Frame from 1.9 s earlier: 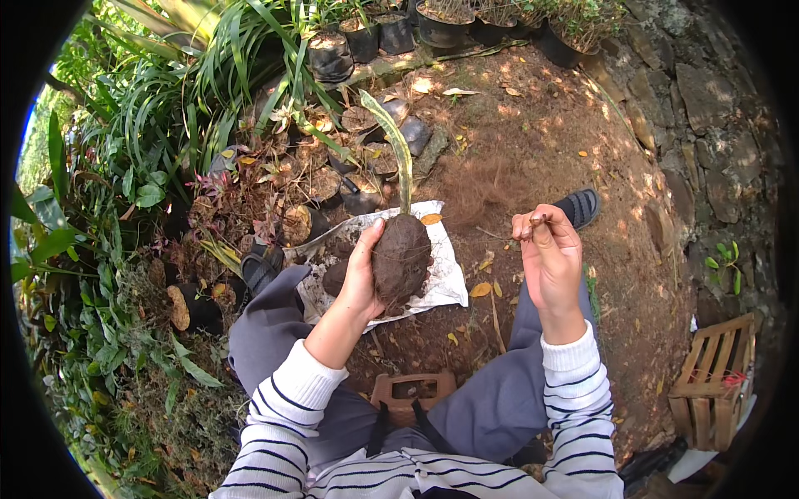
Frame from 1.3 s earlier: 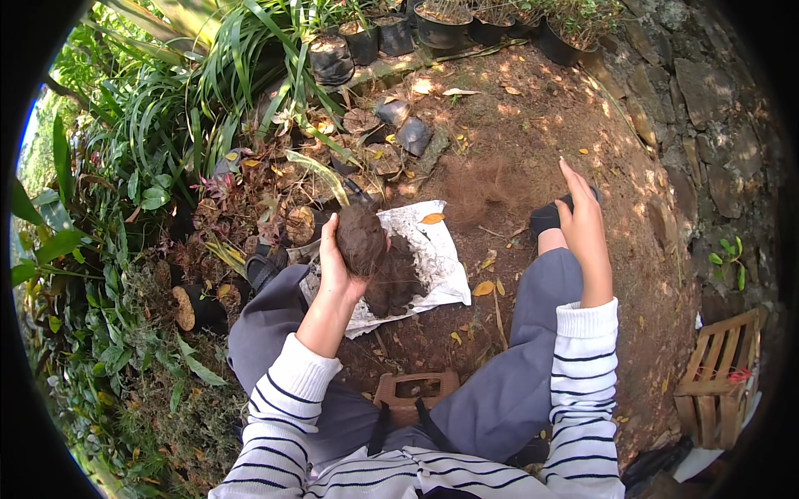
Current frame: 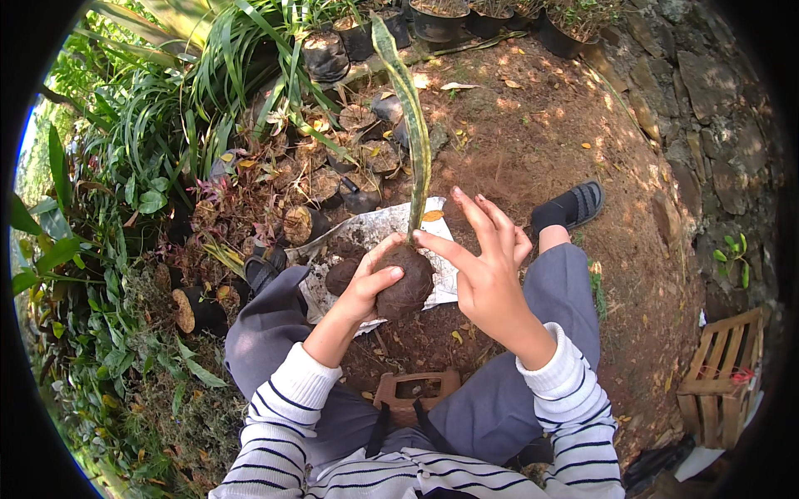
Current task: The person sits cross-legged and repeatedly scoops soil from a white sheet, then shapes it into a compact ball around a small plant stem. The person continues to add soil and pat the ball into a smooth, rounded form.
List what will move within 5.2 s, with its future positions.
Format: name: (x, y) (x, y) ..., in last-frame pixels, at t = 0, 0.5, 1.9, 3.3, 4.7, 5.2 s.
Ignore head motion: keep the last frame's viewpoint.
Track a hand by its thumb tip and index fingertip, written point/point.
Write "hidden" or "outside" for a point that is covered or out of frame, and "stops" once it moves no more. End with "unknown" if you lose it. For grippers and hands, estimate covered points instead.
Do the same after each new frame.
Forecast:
soil ball with snake plant leaf: (403, 282) (402, 282) (375, 262) (384, 253) (328, 236) (332, 239)
left hand: (396, 271)/(409, 239) (379, 238)/(413, 248) (339, 221)/(388, 225) (355, 220)/(391, 220) (292, 213)/(332, 207) (297, 213)/(337, 210)
right hand: (464, 264)/(419, 248) (452, 267)/(405, 253) (433, 279)/(382, 262) (423, 283)/(375, 277) (384, 299)/(390, 282) (385, 295)/(392, 280)

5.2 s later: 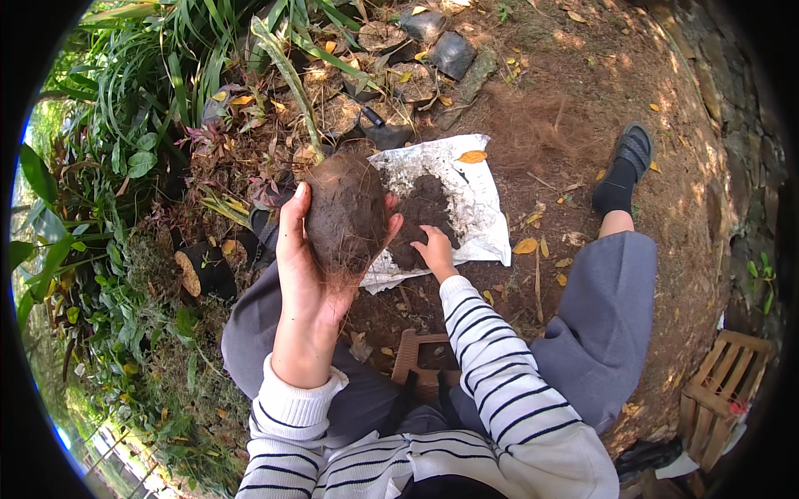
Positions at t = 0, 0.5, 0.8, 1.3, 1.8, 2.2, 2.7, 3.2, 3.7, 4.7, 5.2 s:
soil ball with snake plant leaf: (346, 216) (344, 214) (346, 215) (342, 215) (353, 211) (349, 209) (349, 206) (358, 206) (350, 206) (397, 213) (468, 241)
small clump of dark soil: hidden hidden hidden hidden hidden (451, 198) (451, 200) (460, 192) (470, 186) (550, 225) (535, 242)
left hand: (292, 184)/(353, 170) (290, 185)/(354, 173) (292, 185)/(355, 174) (292, 182)/(349, 169) (302, 179)/(359, 163) (296, 176)/(355, 158) (294, 178)/(353, 160) (306, 173)/(361, 159) (302, 176)/(358, 161) (351, 188)/(401, 165) (436, 211)/(474, 192)
right hand: (411, 243)/(420, 226) (415, 238)/(423, 227) (434, 229)/(448, 225) (443, 230)/(457, 222) (448, 222)/(457, 206) (443, 213)/(449, 192) (434, 210)/(435, 196) (460, 200)/(466, 185) (487, 197)/(500, 156) (563, 232)/(573, 166) (549, 246)/(545, 193)

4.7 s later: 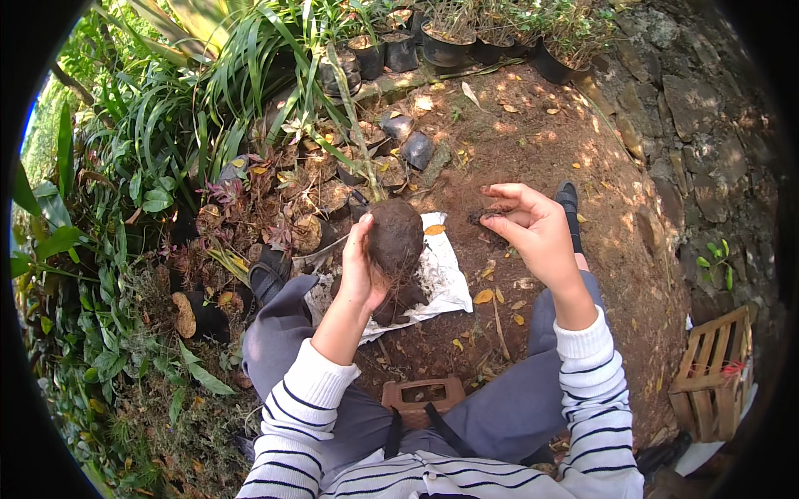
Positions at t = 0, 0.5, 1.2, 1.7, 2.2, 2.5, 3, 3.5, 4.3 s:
soil ball with snake plant leaf: (393, 236) (437, 259) (462, 243) (447, 237) (444, 239) (442, 243) (451, 242) (448, 238) (448, 246)
small clump of dark soil: (482, 220) (477, 235) (460, 265) hidden hidden hidden hidden hidden hidden
left hand: (369, 216)/(394, 209) (417, 235)/(438, 231) (446, 252)/(447, 226) (432, 234)/(436, 219) (447, 257)/(431, 217) (442, 252)/(425, 213) (444, 253)/(433, 216) (417, 234)/(447, 223) (430, 247)/(440, 229)
right hand: (489, 220)/(488, 187) (484, 233)/(478, 209) (470, 268)/(463, 243) (478, 284)/(461, 254) (496, 264)/(460, 250) (501, 267)/(464, 246) (503, 263)/(467, 241) (507, 262)/(471, 246) (500, 266)/(467, 253)

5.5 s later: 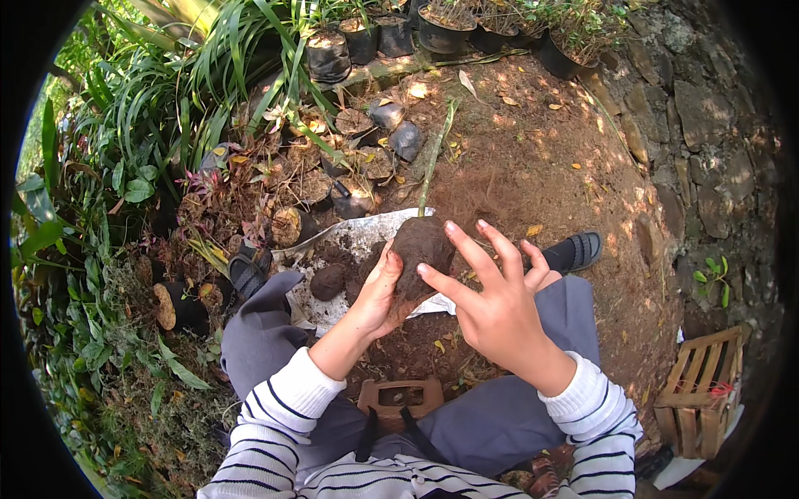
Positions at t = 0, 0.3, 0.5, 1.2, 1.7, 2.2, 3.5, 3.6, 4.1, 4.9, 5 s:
soil ball with snake plant leaf: (422, 256) (425, 262) (418, 263) (409, 262) (408, 261) (416, 256) (342, 255) stops
left hand: (387, 247)/(420, 233) (397, 253)/(420, 230) (390, 252)/(422, 231) (369, 241)/(419, 238) (376, 240)/(418, 238) (384, 234)/(411, 217) (326, 226)/(345, 226) stops
right hand: (463, 294)/(426, 275) (473, 288)/(440, 277) (466, 298)/(436, 290) (463, 289)/(424, 274) (440, 308)/(413, 295) (448, 306)/(437, 251) (379, 297)/(374, 289) (381, 296)/(377, 290) (403, 288)/(400, 280) stops

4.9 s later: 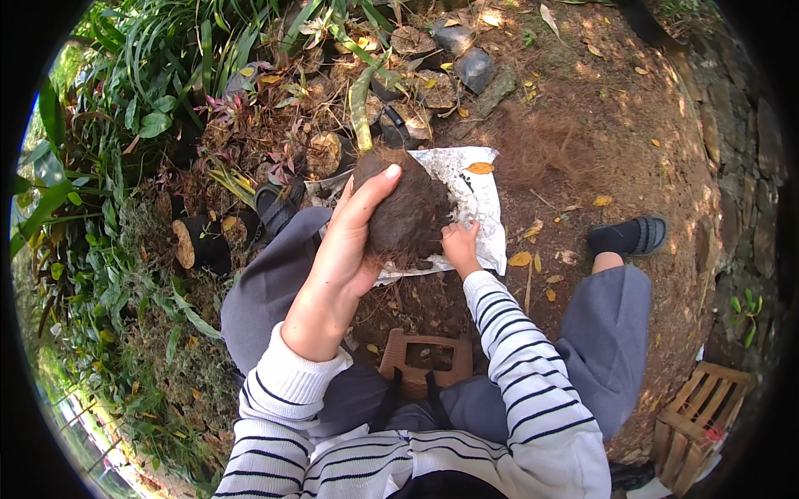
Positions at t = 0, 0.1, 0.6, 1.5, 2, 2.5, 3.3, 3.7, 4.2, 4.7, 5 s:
soil ball with snake plant leaf: (399, 206) (397, 204) (403, 205) (404, 208) (406, 204) (397, 209) (375, 214) (403, 198) (453, 203) (428, 200) (425, 202)
fibrous clump of dark soil: hidden hidden hidden hidden hidden hidden hidden hidden (521, 184) (503, 198) (514, 206)
left hand: (378, 166)/(407, 169) (377, 166)/(406, 169) (382, 166)/(409, 170) (384, 170)/(410, 173) (378, 169)/(405, 172) (374, 172)/(404, 175) (360, 178)/(386, 178) (389, 158)/(407, 161) (465, 177)/(447, 166) (405, 166)/(431, 167) (401, 167)/(427, 168)
right hand: (445, 238)/(445, 232) (450, 233)/(450, 230) (444, 263)/(445, 244) (438, 255)/(444, 246) (426, 234)/(428, 227) (439, 239)/(450, 229) (413, 221)/(422, 221) (443, 212)/(448, 192) (527, 199)/(536, 182) (525, 202)/(534, 187) (526, 208)/(534, 196)

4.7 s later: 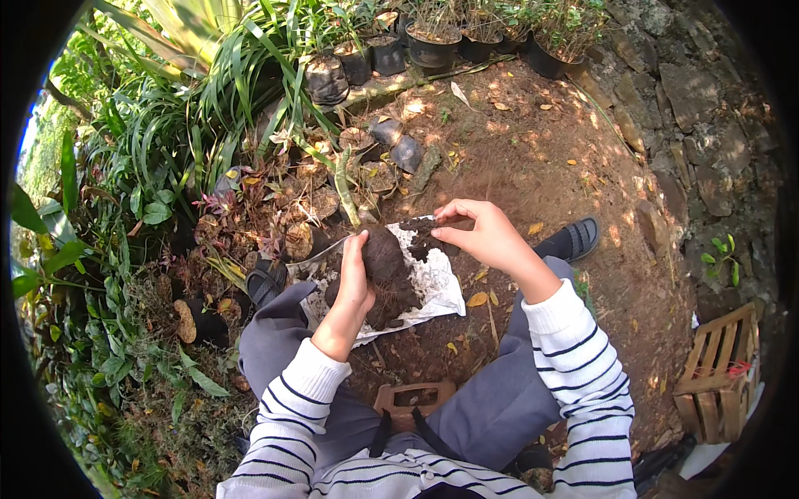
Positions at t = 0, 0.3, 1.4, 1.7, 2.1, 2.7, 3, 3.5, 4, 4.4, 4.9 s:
soil ball with snake plant leaf: (381, 256) (377, 256) (359, 247) (386, 261) (453, 322) (436, 288) (431, 287) (428, 284) (419, 284) (417, 282) (429, 282)
fibrous clump of dark soil: (423, 235) (427, 235) (424, 215) (452, 213) (483, 269) hidden hidden hidden hidden hidden hidden
left hand: (359, 233)/(379, 232) (356, 232)/(375, 232) (338, 225)/(358, 221) (357, 237)/(386, 230) (430, 288)/(463, 294) (394, 265)/(440, 268) (423, 281)/(431, 262) (420, 279)/(429, 257) (405, 265)/(417, 255) (391, 264)/(410, 249) (441, 308)/(423, 258)
right hand: (438, 233)/(444, 222) (434, 233)/(440, 225) (441, 215)/(447, 205) (466, 213)/(457, 188) (475, 280)/(479, 252) (444, 317)/(428, 284) (444, 337)/(430, 288) (460, 337)/(440, 291) (458, 333)/(426, 294) (458, 322)/(431, 303) (450, 306)/(444, 280)

